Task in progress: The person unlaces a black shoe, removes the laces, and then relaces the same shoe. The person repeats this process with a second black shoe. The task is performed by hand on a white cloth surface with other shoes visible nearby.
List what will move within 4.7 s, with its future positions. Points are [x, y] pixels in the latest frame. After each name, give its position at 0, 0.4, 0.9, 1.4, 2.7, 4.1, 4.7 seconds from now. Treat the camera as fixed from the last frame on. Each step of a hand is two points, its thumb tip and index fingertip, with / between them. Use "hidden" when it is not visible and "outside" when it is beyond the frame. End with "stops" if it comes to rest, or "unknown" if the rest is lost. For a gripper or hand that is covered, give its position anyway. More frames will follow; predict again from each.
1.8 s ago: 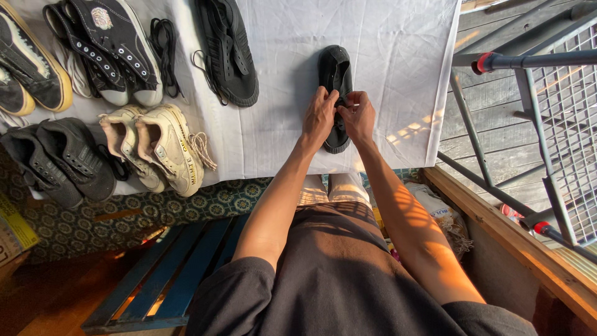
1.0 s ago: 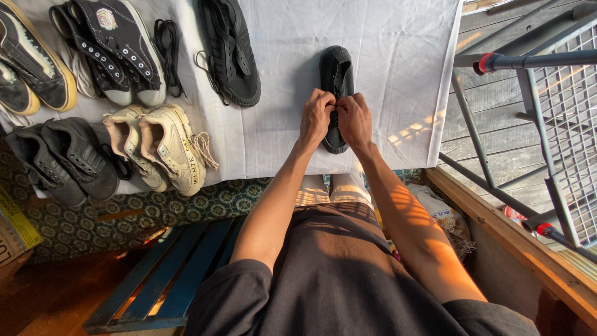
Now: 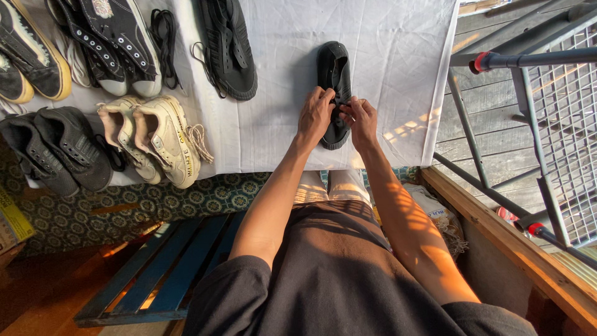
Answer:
left hand: [332, 106]/[331, 98] [330, 105]/[329, 104] [331, 105]/[333, 101] [328, 107]/[327, 106] [322, 108]/[322, 110] [331, 101]/[327, 105] [328, 101]/[327, 104]
right hand: [356, 98]/[353, 107] [338, 112]/[349, 106] [332, 111]/[351, 104] [337, 103]/[341, 106] [339, 107]/[337, 110] [342, 107]/[344, 106] [339, 106]/[341, 103]

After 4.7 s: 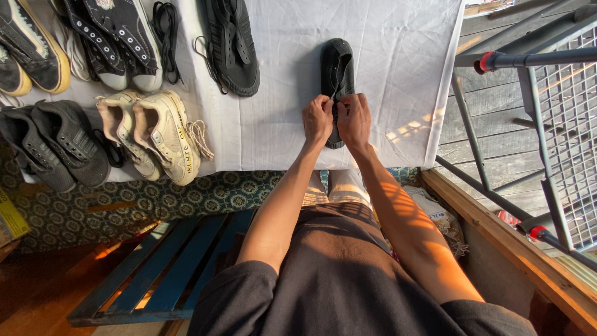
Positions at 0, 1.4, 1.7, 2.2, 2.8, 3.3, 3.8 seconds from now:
black shoelace: [336, 102] [350, 106] [356, 109] [345, 104] [345, 105] [345, 106] [339, 106]
left hand: [330, 99]/[329, 102] [333, 98]/[329, 99] [337, 107]/[332, 100] [340, 106]/[337, 105] [335, 104]/[334, 103] [333, 106]/[329, 109] [321, 102]/[319, 104]
right hand: [342, 103]/[343, 101] [378, 100]/[367, 108] [370, 105]/[366, 113] [340, 111]/[366, 103] stops

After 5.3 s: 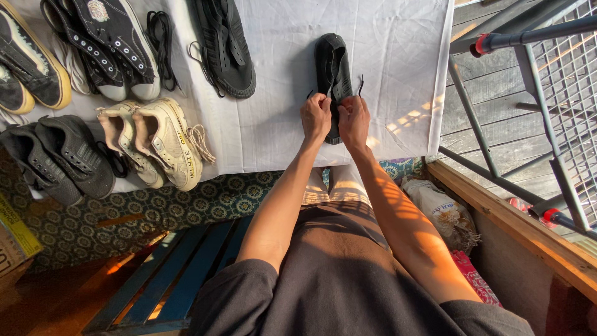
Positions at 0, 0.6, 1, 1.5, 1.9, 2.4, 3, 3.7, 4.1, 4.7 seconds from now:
black shoelace: [337, 100] [336, 99] [336, 99] [344, 100] [353, 102] [348, 100] [346, 103] [338, 104] stops
left hand: [329, 97]/[327, 102] [327, 96]/[325, 102] [326, 96]/[325, 101] [326, 95]/[324, 100] [331, 101]/[327, 101] [332, 105]/[329, 104] [329, 108]/[331, 106] [333, 112]/[330, 110] [335, 102]/[329, 107] [328, 105]/[326, 110]
right hand: [341, 105]/[345, 101] [344, 99]/[346, 96] [341, 100]/[342, 98] [357, 96]/[353, 103] [378, 97]/[371, 103] [338, 113]/[372, 94] [340, 112]/[368, 95] [337, 104]/[340, 106] [330, 118]/[333, 115] [334, 110]/[335, 114]

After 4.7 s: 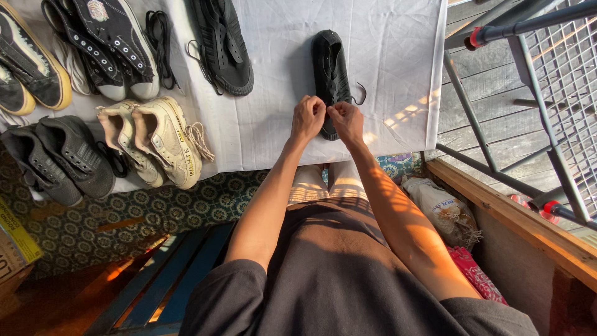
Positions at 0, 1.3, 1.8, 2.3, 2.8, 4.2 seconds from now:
right hand: [330, 108]/[331, 112] [333, 104]/[335, 102] [337, 106]/[340, 104] [330, 104]/[330, 100] [357, 107]/[357, 107] [355, 101]/[351, 101]

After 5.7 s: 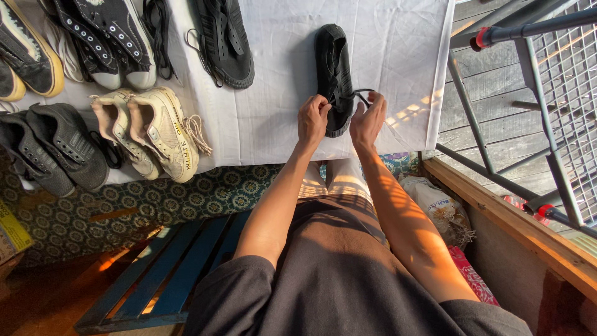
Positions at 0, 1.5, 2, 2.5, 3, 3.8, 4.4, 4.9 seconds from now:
black shoelace: [354, 95] [342, 99] [342, 101] [334, 102] [332, 103] [341, 103] [332, 100] [333, 100]
left hand: [329, 105]/[325, 105] [327, 117]/[324, 117] [330, 106]/[326, 108] [322, 107]/[318, 109] [312, 106]/[302, 101] [327, 107]/[323, 112] stops
right hand: [362, 103]/[370, 95] [335, 103]/[335, 108] [326, 120]/[327, 115] [337, 105]/[344, 108] [337, 111]/[340, 103] [351, 107]/[352, 105] [335, 108]/[336, 99] [340, 102]/[340, 99]

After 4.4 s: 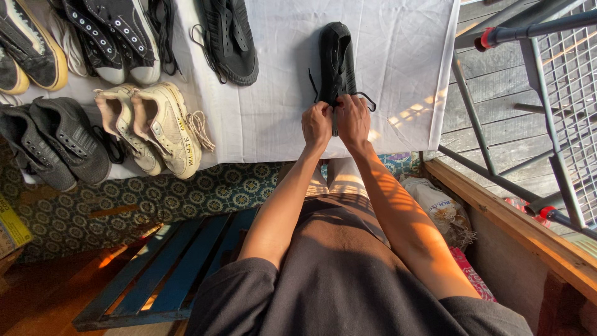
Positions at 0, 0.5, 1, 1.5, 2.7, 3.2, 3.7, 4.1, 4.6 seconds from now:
black shoelace: [335, 99] [336, 99] [346, 98] [335, 99] [354, 103] [353, 104] [353, 105] [351, 105] [348, 106]
left hand: [329, 107]/[328, 108] [329, 107]/[327, 108] [327, 107]/[325, 108] [327, 107]/[325, 107] [331, 109]/[332, 109] [334, 102]/[328, 109] [330, 121]/[326, 124] [331, 112]/[327, 114] [328, 115]/[322, 117]
right hand: [338, 106]/[339, 98] [343, 101]/[344, 98] [374, 105]/[379, 93] [345, 103]/[346, 100] [340, 105]/[341, 110] [335, 115]/[337, 117] [344, 109]/[339, 115] [334, 117]/[334, 120] [337, 118]/[337, 118]

